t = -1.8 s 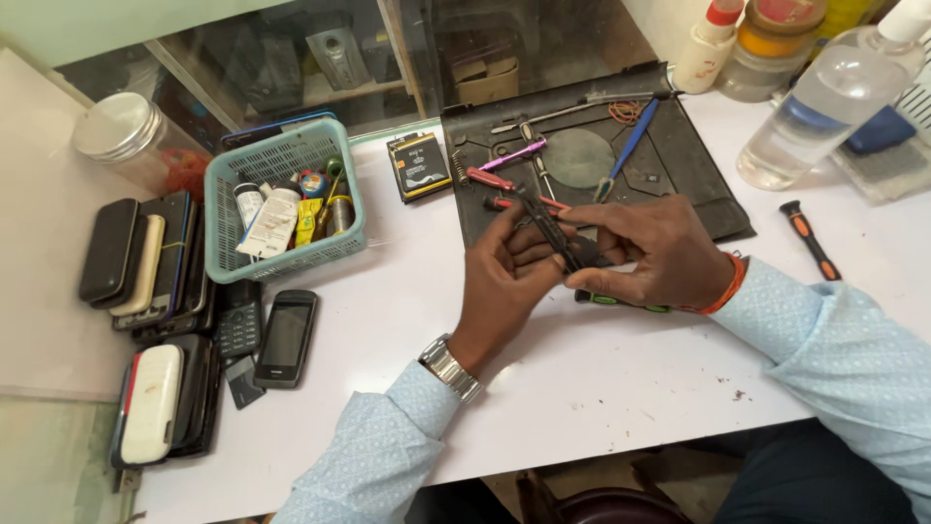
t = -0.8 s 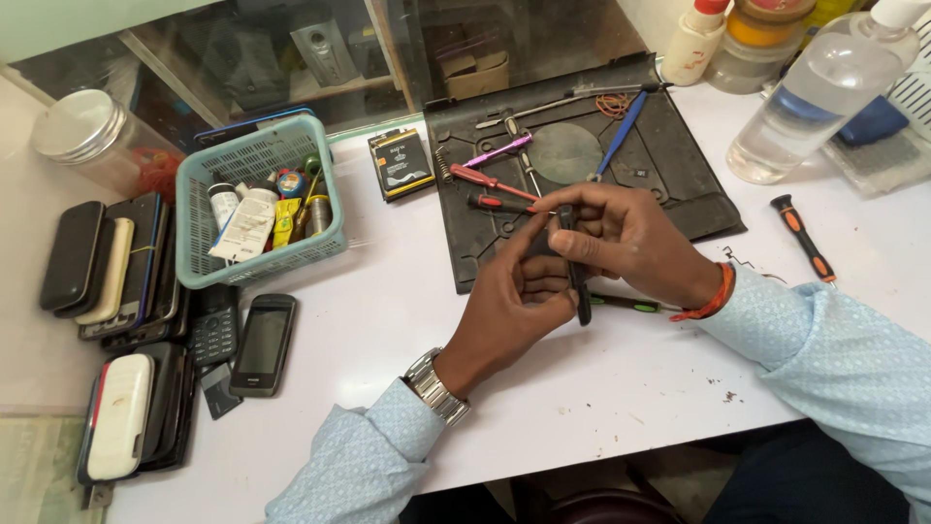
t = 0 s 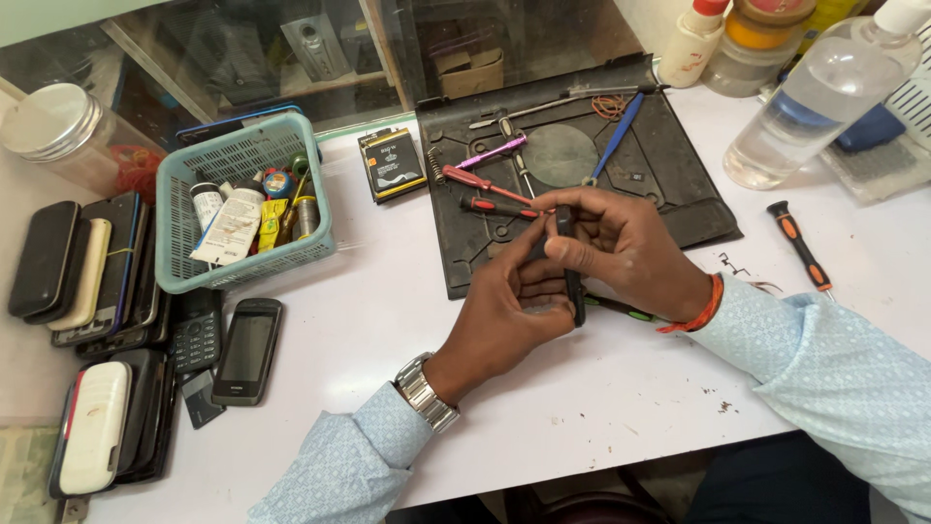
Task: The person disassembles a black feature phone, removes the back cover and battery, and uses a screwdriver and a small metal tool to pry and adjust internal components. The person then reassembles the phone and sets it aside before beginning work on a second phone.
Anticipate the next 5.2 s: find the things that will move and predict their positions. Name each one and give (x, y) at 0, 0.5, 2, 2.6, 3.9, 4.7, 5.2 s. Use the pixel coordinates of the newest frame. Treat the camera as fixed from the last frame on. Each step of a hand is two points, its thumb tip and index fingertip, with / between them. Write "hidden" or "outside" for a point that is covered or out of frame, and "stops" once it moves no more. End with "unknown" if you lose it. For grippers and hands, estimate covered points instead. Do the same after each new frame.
black feature phone with exposed silver back: (570, 266) (576, 264) (521, 230) (494, 223) (455, 244) (358, 203) (418, 204)
left hand: (570, 307)/(552, 210) (571, 312)/(570, 230) (531, 267)/(496, 199) (508, 250)/(481, 198) (397, 223)/(476, 216) (310, 202)/(372, 191) (414, 196)/(430, 186)
right hand: (555, 244)/(539, 209) (560, 239)/(543, 203) (639, 130)/(646, 99) (625, 160)/(624, 129) (554, 247)/(557, 203) (567, 216)/(572, 183) (608, 154)/(619, 121)

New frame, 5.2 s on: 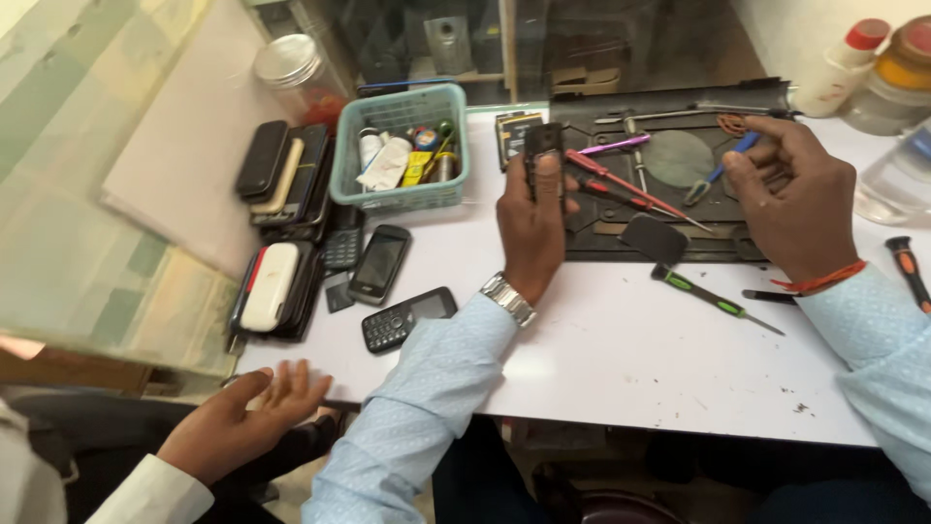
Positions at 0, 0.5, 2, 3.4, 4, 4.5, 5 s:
black feature phone with exposed silver back: (545, 172) (616, 231) (443, 146) (331, 167) (270, 238) (277, 221) hidden
black keypad phone with green circuit board: (409, 319) (409, 319) (409, 319) (409, 319) (409, 319) (427, 316) (545, 262)
left hand: (548, 162)/(557, 160) (654, 237)/(626, 212) (457, 156)/(447, 143) (373, 135)/(358, 141) (247, 316)/(241, 295) (460, 320)/(425, 273) (504, 229)/(557, 236)
right hand: (730, 159)/(748, 130) (707, 172)/(728, 135) (837, 122)/outside (740, 131)/(690, 153) (754, 120)/(749, 110) (700, 196)/(713, 163) (604, 330)/(605, 212)

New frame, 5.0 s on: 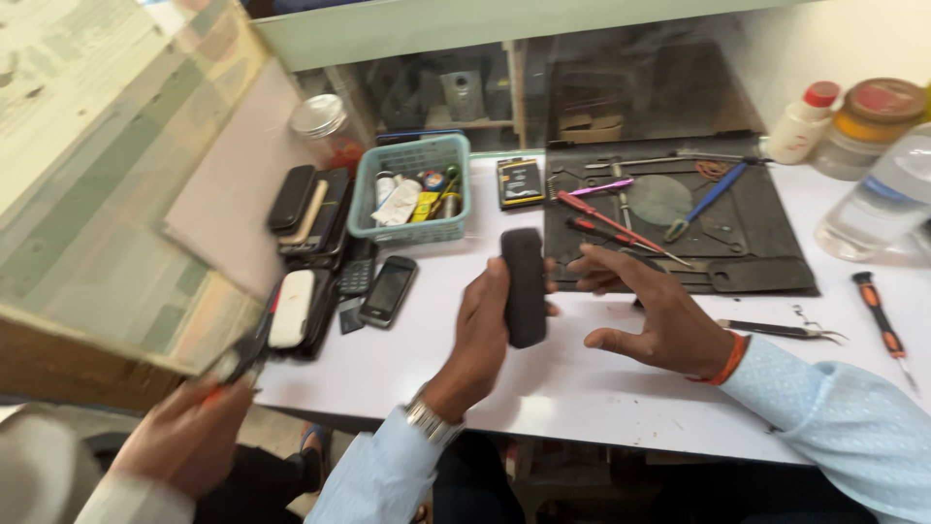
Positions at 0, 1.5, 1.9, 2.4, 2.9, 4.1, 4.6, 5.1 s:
black keypad phone with green circuit board: (524, 287) (598, 265) (560, 240) (557, 240) (572, 249) (595, 252) (603, 260) (614, 249)
left hand: (496, 260)/(545, 267) (569, 227)/(613, 248) (520, 211)/(548, 219) (510, 209)/(546, 217) (536, 211)/(564, 227) (644, 260)/(591, 222) (653, 271)/(603, 226) (625, 299)/(604, 197)
right hand: (584, 351)/(585, 246) (625, 346)/(633, 199) (741, 184)/(747, 157) (623, 283)/(648, 257) (618, 289)/(621, 259) (624, 324)/(621, 296) (627, 331)/(639, 321) (636, 317)/(624, 262)

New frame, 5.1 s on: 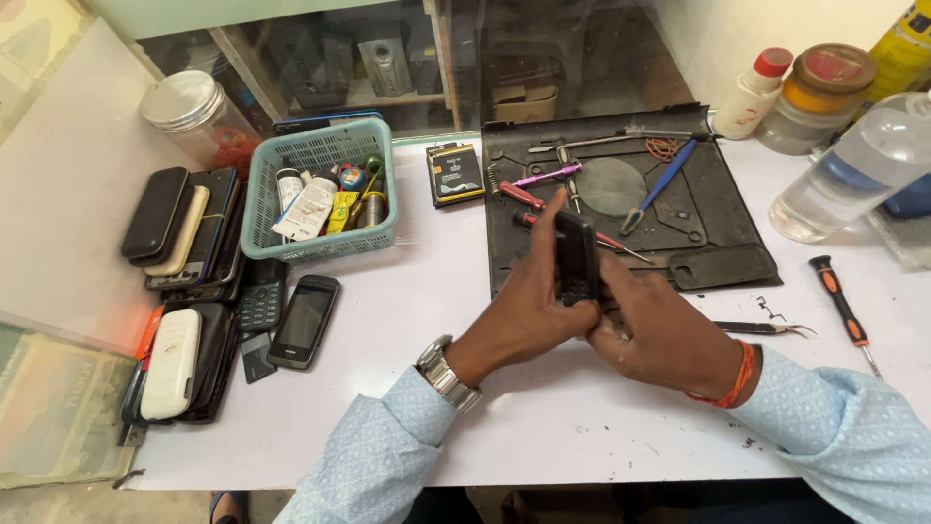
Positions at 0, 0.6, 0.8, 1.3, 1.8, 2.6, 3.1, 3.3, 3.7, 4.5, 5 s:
black keypad phone with green circuit board: (575, 262) (563, 269) (564, 272) (561, 266) (554, 256) (541, 251) (538, 273) (510, 249) (516, 249) (449, 212) (539, 266)
black phone back cover with white sticker: hidden hidden hidden hidden hidden hidden (568, 229) (622, 192) (583, 251) (425, 298) (425, 298)
left hand: (585, 310)/(554, 191) (590, 310)/(511, 207) (588, 318)/(520, 214) (595, 298)/(559, 217) (569, 290)/(553, 210) (567, 279)/(532, 185) (528, 229)/(559, 228) (470, 203)/(537, 206) (446, 205)/(555, 204) (371, 201)/(477, 168) (476, 223)/(555, 194)
right hand: (598, 328)/(581, 264) (597, 342)/(572, 260) (594, 342)/(576, 257) (587, 326)/(576, 248) (574, 321)/(569, 247) (581, 313)/(572, 247) (609, 245)/(598, 196) (657, 214)/(653, 167) (612, 238)/(598, 208) (514, 251)/(511, 222) (625, 331)/(658, 320)

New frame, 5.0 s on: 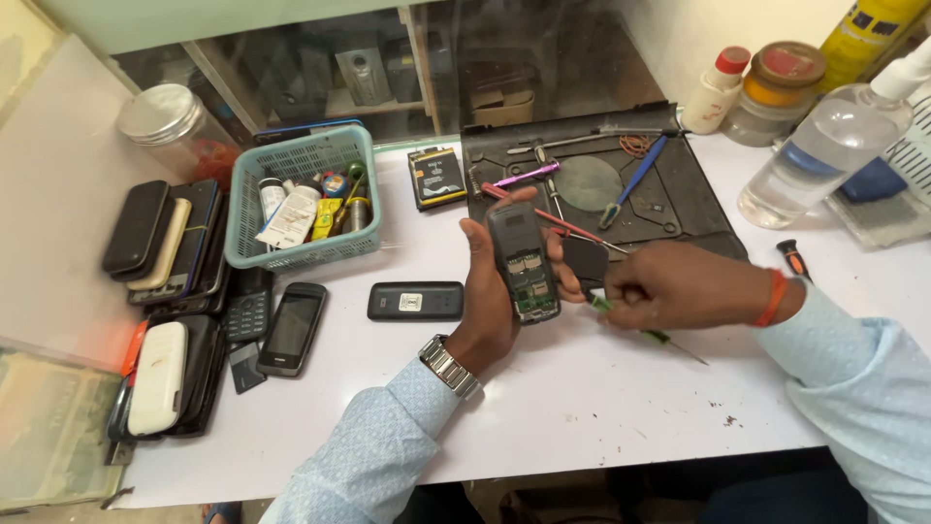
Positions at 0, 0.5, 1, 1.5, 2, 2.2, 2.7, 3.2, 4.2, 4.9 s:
black keypad phone with green circuit board: (522, 262) (546, 285) (566, 311) (553, 302) (548, 296) (550, 297) (550, 296) (580, 321) (559, 365) (566, 368)
green and black screwdriver: (644, 326) (644, 238) (649, 245) (647, 251) (653, 296) (647, 302) (640, 302) (587, 309) (640, 318) (641, 330)
left hand: (459, 222)/(534, 192) (494, 225)/(565, 229) (545, 236)/(598, 255) (519, 229)/(579, 241) (506, 227)/(564, 235) (508, 228)/(566, 237) (508, 228)/(566, 238) (547, 254)/(567, 261) (574, 416)/(572, 356) (578, 409)/(571, 354)
right hand: (609, 321)/(639, 309) (646, 192)/(635, 226) (649, 189)/(637, 222) (680, 212)/(651, 226) (681, 305)/(661, 274) (671, 310)/(655, 280) (659, 309)/(645, 280) (591, 340)/(598, 307) (632, 322)/(635, 306) (630, 346)/(636, 320)

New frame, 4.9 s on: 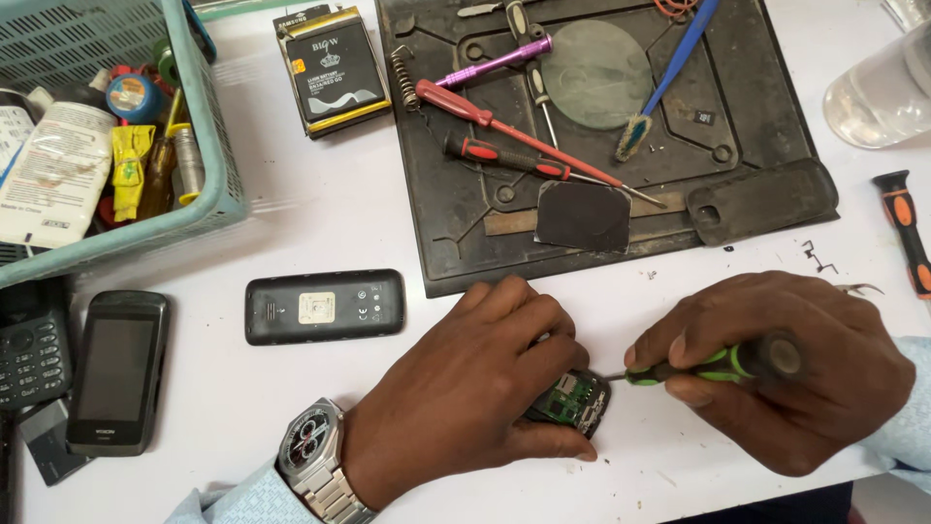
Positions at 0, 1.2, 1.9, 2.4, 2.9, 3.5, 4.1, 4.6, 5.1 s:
black keypad phone with green circuit board: (564, 397) (563, 400) (537, 373) (528, 377) (526, 368) (539, 377) (539, 383) (536, 374) (547, 387)
green and black screwdriver: (695, 367) (685, 395) (671, 298) (688, 318) (680, 326) (646, 338) (637, 345) (615, 376) (614, 316)
left hand: (586, 468)/(571, 372) (586, 471)/(576, 375) (590, 431)/(607, 346) (590, 415)/(599, 283) (586, 418)/(595, 287) (592, 393)/(599, 348) (597, 374)/(602, 337) (589, 386)/(579, 356) (583, 349)/(596, 323)
right hand: (670, 381)/(687, 348) (670, 385)/(629, 377) (676, 317)/(648, 296) (673, 347)/(672, 311) (672, 352)/(662, 316) (621, 370)/(618, 354) (638, 378)/(655, 299) (630, 427)/(615, 281) (630, 334)/(605, 274)

